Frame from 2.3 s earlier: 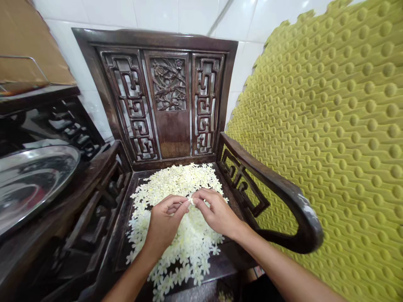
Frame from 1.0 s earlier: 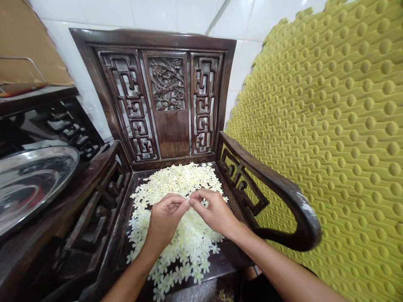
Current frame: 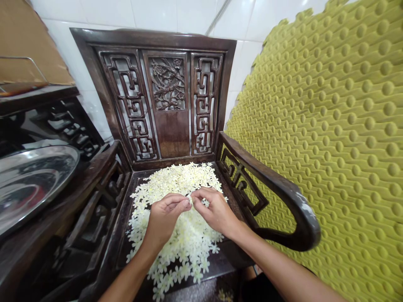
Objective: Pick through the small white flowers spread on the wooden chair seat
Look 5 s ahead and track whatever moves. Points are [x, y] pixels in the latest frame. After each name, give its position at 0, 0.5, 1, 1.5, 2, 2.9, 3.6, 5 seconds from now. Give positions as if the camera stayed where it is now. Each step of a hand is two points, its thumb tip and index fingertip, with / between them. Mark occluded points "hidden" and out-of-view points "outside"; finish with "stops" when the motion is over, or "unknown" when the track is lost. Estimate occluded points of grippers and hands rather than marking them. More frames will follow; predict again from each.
left hand: [189, 202]/[188, 203] [186, 202]/[186, 204] [180, 201]/[180, 203] [189, 203]/[186, 202] [188, 200]/[186, 199] [190, 204]/[190, 204] stops
right hand: [194, 198]/[192, 203] [189, 202]/[185, 203] [196, 194]/[192, 197] [190, 202]/[189, 203] [187, 202]/[187, 202] [194, 200]/[191, 206] stops

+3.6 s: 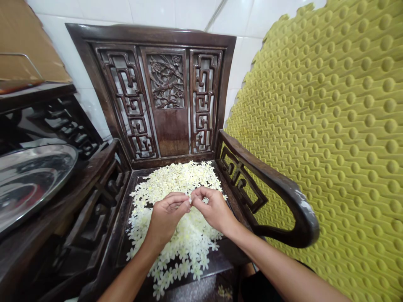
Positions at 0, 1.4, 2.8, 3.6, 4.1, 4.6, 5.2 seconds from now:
small white flower: [190, 200] [191, 201] [189, 198] [201, 191] hidden hidden hidden
small white flower: hidden hidden hidden hidden hidden [188, 190] [182, 206]
left hand: [190, 201]/[191, 202] [190, 201]/[191, 203] [185, 201]/[186, 206] [168, 212]/[167, 212] [171, 214]/[170, 213] [176, 203]/[177, 197] [184, 207]/[186, 207]
right hand: [194, 197]/[191, 203] [195, 200]/[191, 204] [196, 198]/[194, 203] [204, 194]/[200, 189] [194, 196]/[188, 196] [188, 185]/[187, 188] [184, 206]/[184, 203]

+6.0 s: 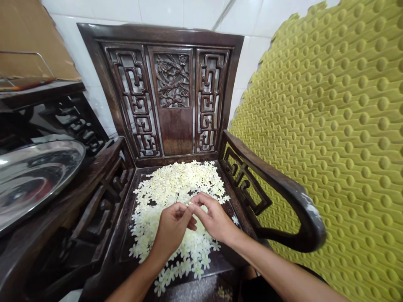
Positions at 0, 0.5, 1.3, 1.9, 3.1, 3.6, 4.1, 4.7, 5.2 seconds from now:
left hand: [195, 205]/[193, 217] [198, 211]/[195, 212] [195, 210]/[195, 216] [190, 204]/[189, 210] [194, 208]/[192, 209] [189, 204]/[187, 206] [196, 212]/[194, 218] [187, 202]/[183, 203] [191, 206]/[190, 209]
right hand: [191, 205]/[192, 210] [193, 201]/[197, 213] [194, 202]/[197, 214] [194, 198]/[192, 205] [194, 202]/[196, 212] [192, 201]/[191, 205] [195, 199]/[197, 213] [196, 200]/[187, 201] [189, 205]/[189, 205]

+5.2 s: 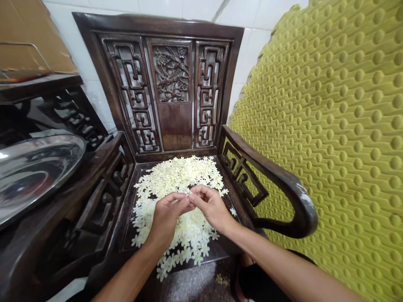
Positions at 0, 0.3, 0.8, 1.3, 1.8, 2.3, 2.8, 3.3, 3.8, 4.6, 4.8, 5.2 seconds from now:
left hand: [191, 197]/[190, 200] [193, 200]/[192, 202] [189, 195]/[188, 194] [193, 200]/[195, 190] [193, 200]/[195, 191] [194, 200]/[192, 192] [191, 197]/[188, 193] [191, 199]/[188, 197] stops
right hand: [189, 196]/[189, 196] [195, 189]/[197, 203] [192, 196]/[189, 192] [194, 193]/[188, 191] [195, 194]/[186, 192] [194, 197]/[185, 193] [195, 195]/[190, 195] [192, 198]/[187, 197] stops

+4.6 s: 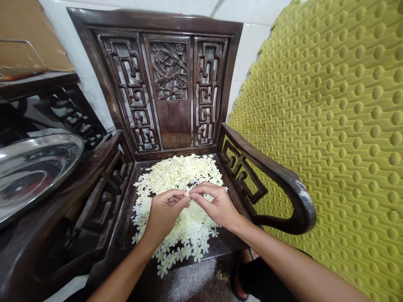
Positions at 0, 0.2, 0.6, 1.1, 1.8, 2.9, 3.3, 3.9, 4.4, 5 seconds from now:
right hand: [192, 195]/[187, 197] [192, 196]/[187, 197] [192, 195]/[188, 197] [191, 195]/[188, 198] [192, 196]/[188, 197] [197, 193]/[194, 197] [196, 196]/[194, 200] [196, 196]/[195, 200] [195, 192]/[194, 198] [194, 195]/[192, 197]

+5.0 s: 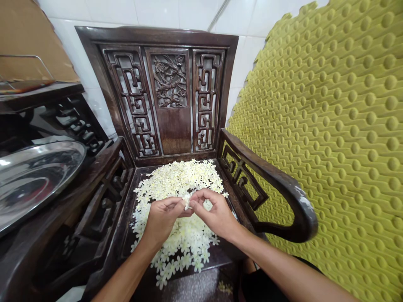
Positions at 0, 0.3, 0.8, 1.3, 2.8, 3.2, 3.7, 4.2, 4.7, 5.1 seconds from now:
left hand: [187, 200]/[188, 205] [188, 204]/[191, 205] [186, 200]/[187, 204] [182, 199]/[183, 202] [188, 207]/[191, 215] [189, 208]/[193, 214] [189, 208]/[193, 215] [189, 208]/[194, 214] [189, 209]/[194, 215] [183, 201]/[186, 205]
right hand: [193, 202]/[191, 203] [194, 201]/[192, 206] [197, 202]/[195, 205] [202, 194]/[201, 197] [193, 203]/[190, 206] [193, 203]/[190, 206] [193, 204]/[190, 206] [193, 204]/[190, 207] [193, 203]/[191, 207] [202, 198]/[200, 200]

